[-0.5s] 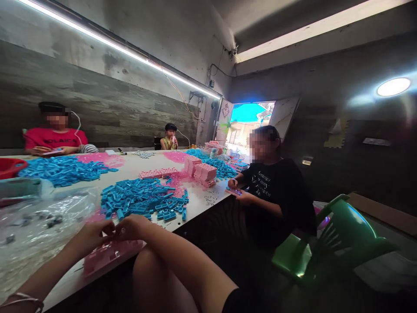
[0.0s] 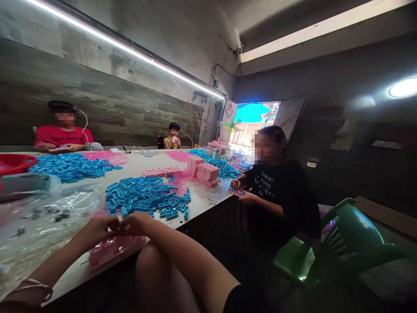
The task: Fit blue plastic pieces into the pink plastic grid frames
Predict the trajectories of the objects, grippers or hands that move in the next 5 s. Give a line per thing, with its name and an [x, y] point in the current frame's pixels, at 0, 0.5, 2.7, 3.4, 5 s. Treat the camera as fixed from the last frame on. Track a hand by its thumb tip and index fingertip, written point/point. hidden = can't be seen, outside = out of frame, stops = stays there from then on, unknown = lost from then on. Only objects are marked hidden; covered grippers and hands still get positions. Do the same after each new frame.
pink plastic grid frame: [116, 250] [116, 247] [109, 254] [109, 254] hidden

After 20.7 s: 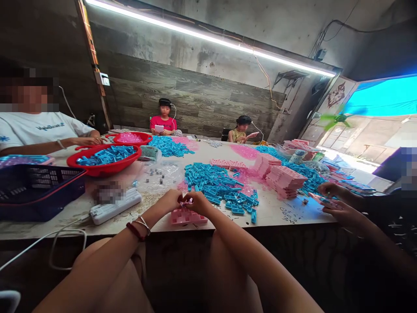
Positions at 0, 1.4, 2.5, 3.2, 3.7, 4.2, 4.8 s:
left hand: [180, 206]/[182, 204] [182, 203]/[188, 199] [182, 203]/[187, 202] [162, 187]/[165, 189] stops
right hand: [186, 206]/[182, 203] [186, 206]/[185, 207] [187, 204]/[185, 206] [189, 200]/[185, 196] [190, 194]/[184, 192] [188, 195]/[186, 196] [192, 195]/[188, 192]

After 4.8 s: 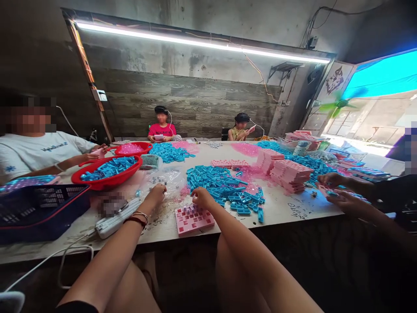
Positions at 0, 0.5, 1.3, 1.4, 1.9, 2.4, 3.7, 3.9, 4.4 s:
left hand: [162, 194]/[166, 193] [180, 209]/[181, 208] [181, 214]/[183, 214] stops
right hand: [195, 200]/[191, 197] [194, 207]/[189, 204] [197, 209]/[193, 207] [197, 209]/[193, 208] [196, 210]/[193, 209] [196, 211]/[194, 209] [187, 216]/[183, 215] stops

